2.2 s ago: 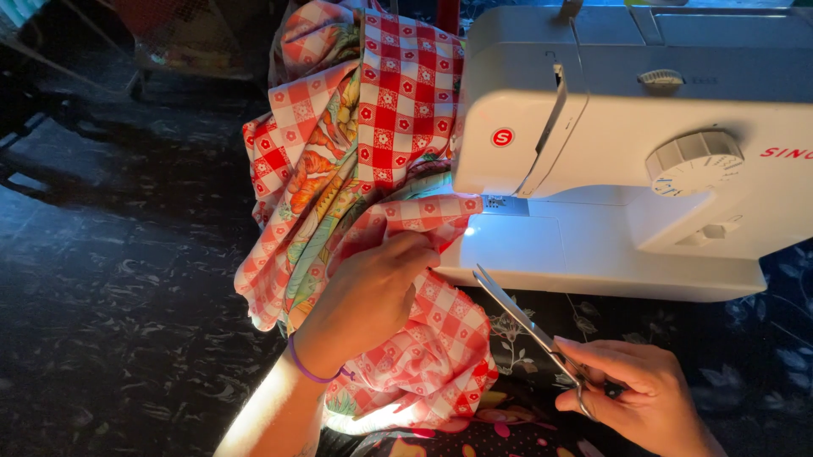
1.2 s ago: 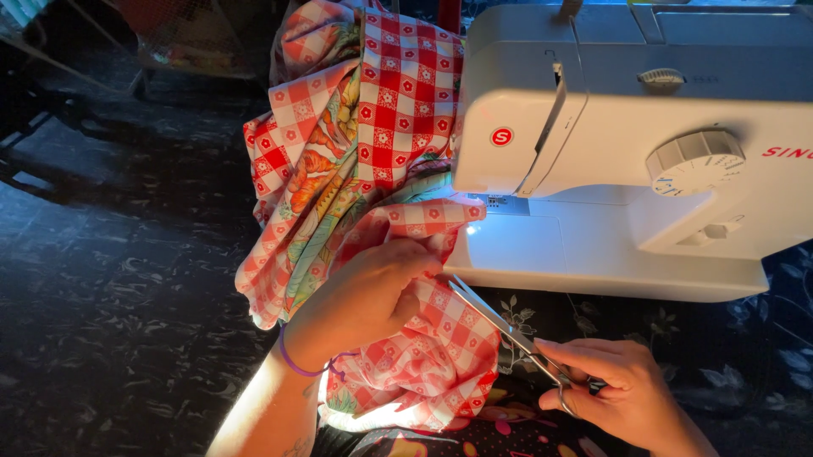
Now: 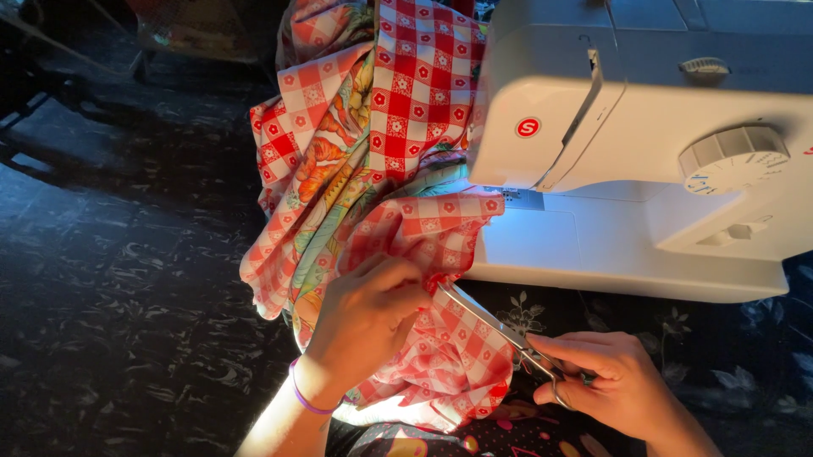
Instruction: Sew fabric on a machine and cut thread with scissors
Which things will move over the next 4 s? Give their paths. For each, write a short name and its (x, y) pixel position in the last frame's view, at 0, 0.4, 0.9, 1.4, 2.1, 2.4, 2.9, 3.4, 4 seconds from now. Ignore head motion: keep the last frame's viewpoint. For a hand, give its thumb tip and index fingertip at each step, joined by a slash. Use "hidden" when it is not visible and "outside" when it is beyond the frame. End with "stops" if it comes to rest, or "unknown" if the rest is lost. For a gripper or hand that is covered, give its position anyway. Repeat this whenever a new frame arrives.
metal scissors: (520, 344) (520, 332) (514, 332) (516, 334) (609, 356) (651, 353) (644, 324) (686, 332) (686, 332)
red gingham and floral fabric: (365, 213) (361, 216) (358, 217) (362, 213) (369, 191) (359, 192) (349, 189) (354, 193) (352, 199)
left hand: (408, 297)/(422, 308) (408, 292)/(428, 315) (425, 296)/(429, 312) (435, 309)/(456, 280) (381, 259)/(399, 218) (303, 185)/(319, 163) (351, 195)/(344, 195) (342, 198)/(345, 190) (443, 289)/(439, 297)
right hand: (547, 381)/(529, 342) (541, 364)/(527, 326) (524, 373)/(518, 322) (539, 359)/(515, 325) (642, 388)/(638, 379) (687, 380)/(684, 379) (676, 348)/(666, 332) (387, 346)/(378, 276) (394, 334)/(392, 314)

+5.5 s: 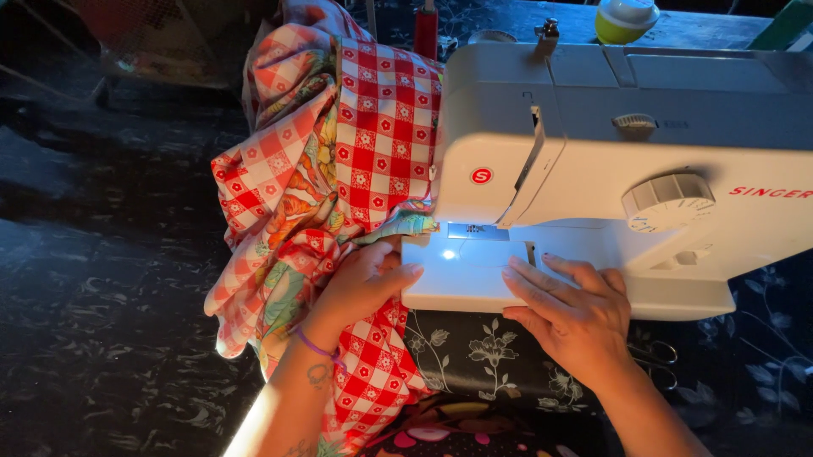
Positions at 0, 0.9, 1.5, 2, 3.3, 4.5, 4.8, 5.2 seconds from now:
white sewing machine extension table: (464, 273) (450, 271) (445, 315) outside (809, 294) stops
white hinged bobbin cover: hidden hidden (498, 240) (498, 240) (498, 240) (490, 256) stops
left hand: (416, 269)/(416, 265) (402, 305)/(404, 236) (398, 328)/(419, 255) (443, 289)/(443, 262) (417, 250)/(400, 267) (475, 241)/(455, 266) (476, 247)/(460, 256) (472, 240)/(461, 243)
right hand: (503, 303)/(506, 277) (489, 326)/(516, 257) (453, 371)/(478, 281) outside (508, 308)/(512, 290) (458, 302)/(466, 271) (456, 301)/(465, 271) (451, 300)/(461, 274)

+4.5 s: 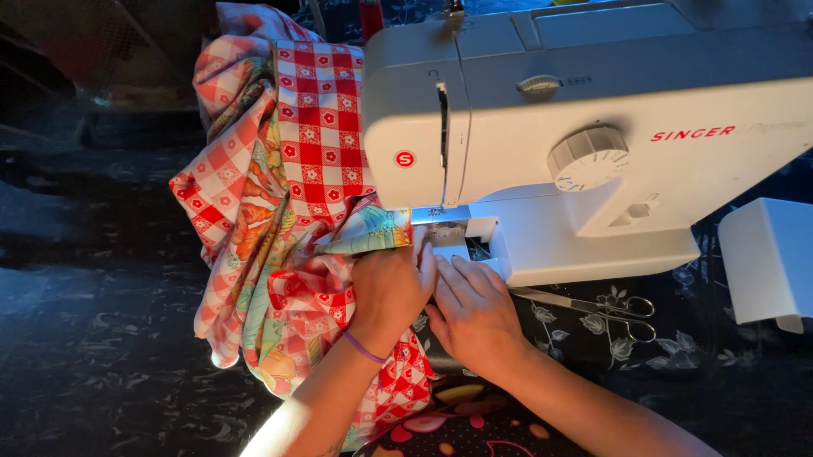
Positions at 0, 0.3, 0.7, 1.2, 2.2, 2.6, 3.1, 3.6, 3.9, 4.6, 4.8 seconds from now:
white hinged bobbin cover: (447, 254) (453, 253) (451, 255) (441, 253) (418, 245) stops
metal bobbin case: hidden hidden hidden hidden (424, 261) (435, 291) (451, 309) (456, 304) (453, 306) stops
left hand: (433, 240)/(419, 267) (438, 245)/(424, 256) (435, 238)/(427, 241) (431, 225)/(421, 247) (414, 275)/(418, 272) (420, 300)/(428, 298) (429, 301)/(438, 301) (462, 319)/(447, 297) (461, 307)/(456, 292) (443, 323)/(451, 314) (451, 322)/(448, 315)
right hand: (425, 302)/(429, 271) (424, 302)/(429, 271) (418, 302)/(424, 275) (411, 298)/(415, 272) (413, 296)/(417, 261) (456, 309)/(446, 268) (443, 320)/(462, 285) (469, 304)/(453, 282) (466, 303)/(446, 288) (470, 300)/(446, 298) (467, 305)/(448, 297)

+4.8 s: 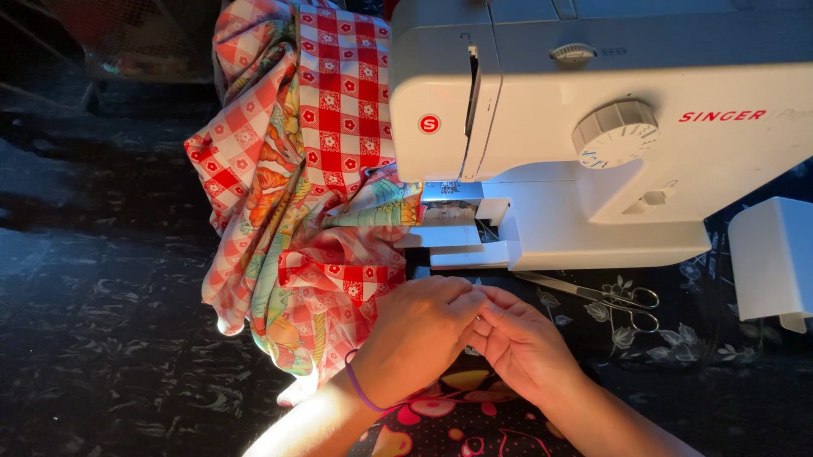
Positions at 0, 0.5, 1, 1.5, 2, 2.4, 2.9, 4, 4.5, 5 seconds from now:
small clear bobbin: hidden hidden (499, 307) (518, 328) (517, 327) (517, 330) (519, 336) (532, 334) (518, 310) (511, 313)
left hand: (470, 320)/(469, 313) (476, 314)/(486, 299) (474, 303)/(475, 281) (479, 305)/(485, 285) (460, 325)/(456, 318) (511, 341)/(504, 319) (514, 344)/(525, 341) (488, 330)/(473, 350) (467, 336)/(469, 306) (471, 316)/(478, 299)
right hand: (484, 303)/(465, 293) (489, 303)/(468, 286) (513, 311)/(503, 293) (528, 332)/(519, 312) (526, 335)/(521, 309) (519, 353)/(544, 306) (513, 360)/(543, 314) (542, 348)/(542, 313) (528, 322)/(528, 300) (519, 326)/(517, 304)

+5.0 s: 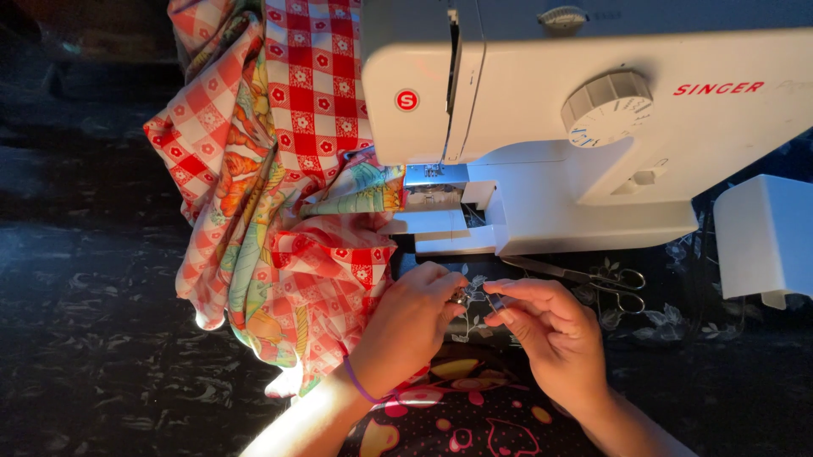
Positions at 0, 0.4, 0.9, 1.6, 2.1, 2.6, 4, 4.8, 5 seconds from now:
metal bobbin case: (459, 297) (480, 301) (479, 295) (451, 275) (458, 285) (464, 298) (461, 281) (450, 243) (447, 238)
left hand: (456, 306)/(463, 288) (486, 318)/(491, 286) (481, 312)/(482, 282) (458, 290)/(445, 262) (469, 299)/(452, 271) (472, 308)/(454, 291) (453, 286)/(450, 292) (458, 250)/(450, 254) (448, 244)/(445, 252)
right hand: (504, 315)/(502, 293) (500, 316)/(497, 301) (493, 309)/(494, 299) (498, 301)/(480, 303) (510, 278)/(501, 279) (515, 266)/(505, 264) (461, 292)/(468, 274) (475, 252)/(464, 240) (460, 255)/(457, 232)

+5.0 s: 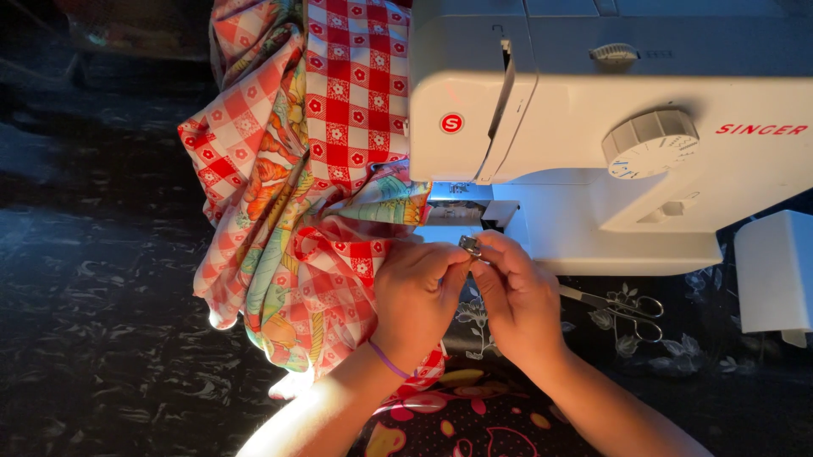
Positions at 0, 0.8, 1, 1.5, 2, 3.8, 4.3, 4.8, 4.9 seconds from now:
metal bobbin case: (469, 245) (451, 219) (446, 219) (441, 224) hidden hidden hidden hidden hidden
left hand: (469, 251)/(466, 259) (456, 234)/(446, 221) (451, 234)/(442, 217) (443, 237)/(439, 227) (447, 225)/(440, 222) (458, 230)/(456, 220) (452, 223)/(469, 211) (456, 225)/(455, 224) (458, 226)/(459, 224)
right hand: (481, 263)/(479, 239) (487, 241)/(488, 211) (483, 238)/(482, 209) (481, 240)/(479, 210) (472, 243)/(471, 215) (705, 254)/(705, 251) (799, 290)/(806, 285) outside outside

